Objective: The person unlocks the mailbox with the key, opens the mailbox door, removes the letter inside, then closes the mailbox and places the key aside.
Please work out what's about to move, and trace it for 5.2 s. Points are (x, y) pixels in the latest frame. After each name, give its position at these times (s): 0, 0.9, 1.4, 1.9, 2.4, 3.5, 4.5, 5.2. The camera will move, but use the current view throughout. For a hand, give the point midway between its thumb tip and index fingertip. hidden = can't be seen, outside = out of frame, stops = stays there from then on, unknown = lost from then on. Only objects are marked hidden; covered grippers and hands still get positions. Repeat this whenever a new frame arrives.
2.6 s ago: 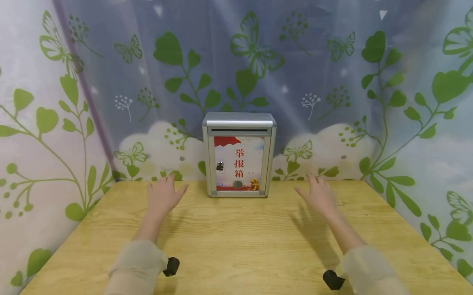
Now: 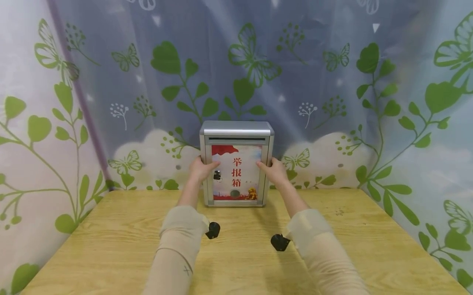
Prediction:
silver mailbox with red and white door: (236, 166) (236, 166) (236, 165) (240, 163) (243, 167) (247, 181) stops
black-headed keys: (217, 176) (216, 177) (217, 176) (219, 175) (221, 180) (224, 197) stops
left hand: (213, 158) (212, 159) (213, 159) (215, 157) (217, 162) (219, 177) (221, 180) (212, 164)
right hand: (261, 161) (261, 165) (262, 164) (267, 161) (269, 165) (273, 178) (277, 181) (279, 180)

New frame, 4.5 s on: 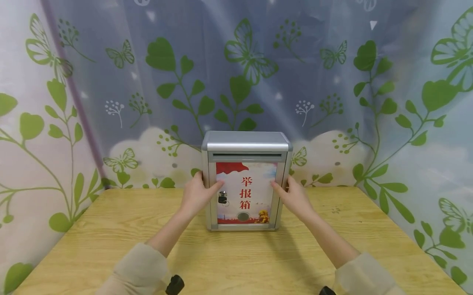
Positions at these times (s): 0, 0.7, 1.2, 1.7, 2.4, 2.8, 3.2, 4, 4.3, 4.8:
left hand: (217, 178) (208, 163) (224, 141) (231, 146) (225, 147) stops
right hand: (273, 180) (276, 179) (276, 179) (279, 181) (263, 181) (230, 196) (223, 202) (222, 198) stops

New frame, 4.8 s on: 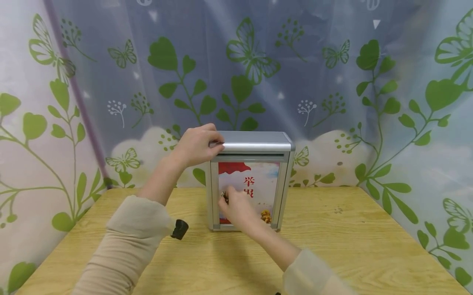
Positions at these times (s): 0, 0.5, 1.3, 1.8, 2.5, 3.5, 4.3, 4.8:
black-headed keys: (225, 197) (226, 196) (226, 197) (226, 202) (232, 215) (250, 231) (268, 239) (279, 243)
right hand: (225, 198) (225, 196) (225, 198) (227, 204) (235, 215) (250, 229) (266, 235) (276, 237)

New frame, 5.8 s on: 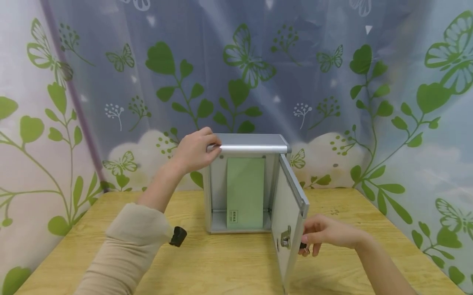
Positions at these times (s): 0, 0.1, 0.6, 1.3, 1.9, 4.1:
black-headed keys: (302, 245) (305, 246) (317, 246) hidden hidden hidden
light green envelope: (245, 193) (245, 193) (245, 193) (245, 193) (246, 192) (239, 200)
left hand: (222, 148) (222, 148) (222, 149) (235, 159) (244, 175) (236, 189)
right hand: (297, 237) (299, 237) (307, 234) (317, 229) (320, 226) (322, 227)

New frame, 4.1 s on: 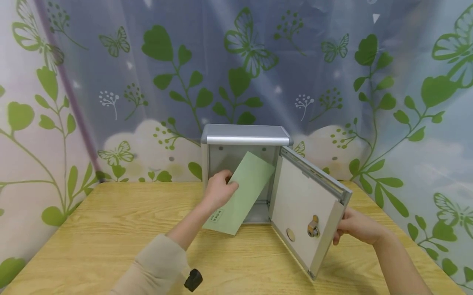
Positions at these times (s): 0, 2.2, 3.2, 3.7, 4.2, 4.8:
light green envelope: (239, 193) (233, 243) (236, 256) (235, 257) stops
left hand: (235, 182) (244, 220) (245, 232) (243, 233) (244, 230) (245, 213)

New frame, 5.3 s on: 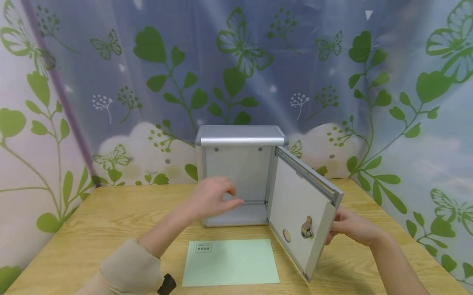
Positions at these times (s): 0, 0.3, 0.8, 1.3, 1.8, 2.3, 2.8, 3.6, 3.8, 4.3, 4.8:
black-headed keys: hidden hidden hidden hidden hidden hidden (309, 238) (287, 238) (280, 237) (268, 236) (261, 234)
left hand: (238, 198) (234, 185) (224, 159) (219, 143) (220, 147) (221, 145) stops
right hand: (315, 221) (315, 222) (315, 222) (315, 222) (313, 223) (309, 225) (301, 230) (285, 233) (277, 233) (265, 230) (258, 229)

